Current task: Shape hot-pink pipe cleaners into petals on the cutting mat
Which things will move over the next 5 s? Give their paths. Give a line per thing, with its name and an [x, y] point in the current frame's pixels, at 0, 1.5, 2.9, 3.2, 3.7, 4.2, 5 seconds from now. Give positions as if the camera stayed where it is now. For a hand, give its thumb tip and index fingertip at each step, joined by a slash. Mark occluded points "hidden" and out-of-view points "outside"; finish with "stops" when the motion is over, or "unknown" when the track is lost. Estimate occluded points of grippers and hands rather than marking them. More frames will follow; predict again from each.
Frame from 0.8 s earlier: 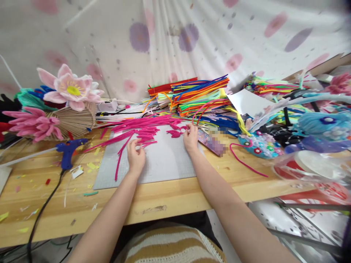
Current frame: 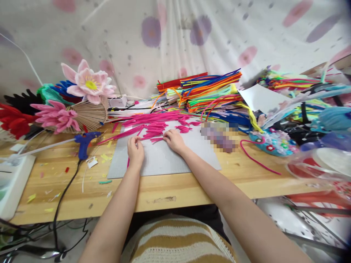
left hand: [138, 141]/[141, 140] [151, 135]/[149, 135] [149, 132]/[143, 135] [150, 133]/[145, 134] [155, 136]/[153, 134] [155, 139]/[154, 137] [160, 142]/[159, 132]
right hand: [164, 138]/[163, 138] [156, 137]/[159, 140] [163, 131]/[166, 133] [161, 136]/[164, 133] [165, 132]/[164, 130] [164, 131]/[164, 132] [161, 133]/[162, 132]

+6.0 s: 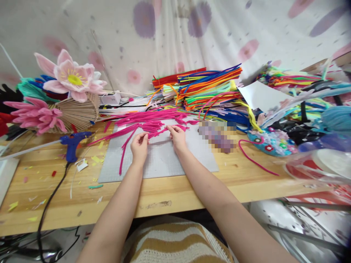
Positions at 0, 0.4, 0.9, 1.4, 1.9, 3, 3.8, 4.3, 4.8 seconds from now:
hot-pink pipe cleaner bunch: [157, 134] [162, 138] [161, 136] [165, 135] [167, 134] [160, 136] [159, 137] [159, 137] [156, 138]
left hand: [148, 135]/[148, 133] [157, 138]/[151, 129] [163, 137]/[165, 141] [162, 142]/[163, 141] [163, 142]/[160, 140] [160, 135]/[162, 135] [162, 136]/[160, 141] [161, 135]/[162, 138] [157, 136]/[159, 137]
right hand: [168, 125]/[166, 127] [167, 126]/[168, 126] [163, 129]/[161, 128] [167, 122]/[165, 127] [168, 121]/[167, 125] [164, 113]/[163, 117] [157, 124]/[159, 128] [156, 124]/[158, 127] [157, 119]/[157, 120]

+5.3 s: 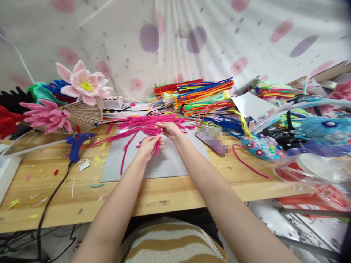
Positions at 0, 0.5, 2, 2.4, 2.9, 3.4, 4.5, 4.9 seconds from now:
hot-pink pipe cleaner bunch: [158, 143] [148, 146] [147, 143] [147, 141] [149, 141] [151, 140] stops
hot-pink pipe cleaner: [131, 139] [131, 139] [154, 138] [161, 137] hidden hidden hidden hidden
left hand: [161, 135]/[162, 138] [152, 140]/[148, 143] [154, 140]/[154, 142] [155, 139]/[153, 141] [155, 137]/[156, 142] [157, 137]/[159, 142] stops
right hand: [157, 123]/[157, 125] [158, 116]/[158, 117] [157, 138]/[155, 139] [157, 135]/[156, 137] [155, 136]/[156, 136] [156, 134]/[153, 135] [156, 134]/[154, 136] [156, 135]/[156, 136]

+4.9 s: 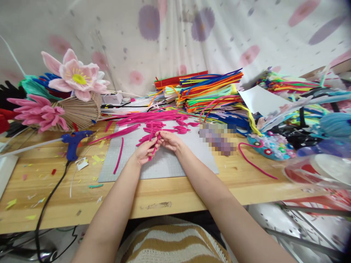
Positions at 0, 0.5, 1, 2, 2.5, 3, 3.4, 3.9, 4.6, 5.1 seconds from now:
hot-pink pipe cleaner bunch: [153, 140] [152, 139] [150, 138] [151, 139] [153, 135] [156, 142] [152, 140] [151, 140] [154, 145] [152, 149]
left hand: [158, 138]/[161, 142] [163, 143]/[164, 140] [161, 141]/[161, 142] [150, 133]/[154, 137] [155, 138]/[154, 132] [160, 143]/[158, 131] [156, 141]/[153, 129] [155, 140]/[151, 128] [157, 141]/[158, 132] [156, 140]/[155, 131]
right hand: [157, 133]/[157, 134] [159, 130]/[160, 132] [160, 129]/[160, 130] [163, 128]/[162, 127] [159, 126]/[158, 124] [159, 129]/[157, 126] [164, 125]/[162, 121] [164, 125]/[163, 122] [157, 135]/[154, 129] [153, 141]/[156, 136]

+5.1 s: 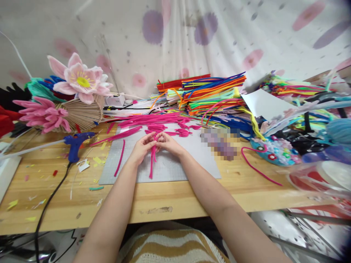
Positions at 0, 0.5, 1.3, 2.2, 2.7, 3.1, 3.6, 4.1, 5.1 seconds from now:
hot-pink pipe cleaner bunch: [153, 152] [159, 144] [157, 136] [155, 136] [158, 136] stops
left hand: [157, 143]/[157, 133] [158, 129]/[154, 130] [155, 124]/[151, 129] [154, 124]/[152, 127] [156, 123]/[153, 128] [158, 121]/[157, 127] [161, 130]/[157, 130] [162, 134]/[160, 132] [160, 131]/[158, 131]
right hand: [154, 143]/[157, 138] [157, 139]/[156, 136] [160, 136]/[164, 136] [152, 141]/[157, 142] [159, 137]/[164, 141] [163, 132]/[163, 140] [161, 133]/[162, 139] [159, 136]/[161, 141] [159, 137]/[162, 140]

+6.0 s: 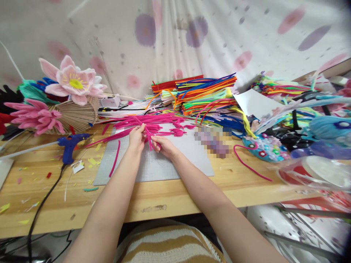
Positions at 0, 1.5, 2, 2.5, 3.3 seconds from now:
left hand: [147, 123]/[143, 128] [156, 132]/[152, 134] [150, 122]/[152, 125] [138, 120]/[140, 121] [151, 131]/[149, 134]
right hand: [151, 137]/[156, 145] [151, 144]/[154, 149] [150, 136]/[150, 142] [142, 132]/[144, 141] [148, 141]/[151, 139]

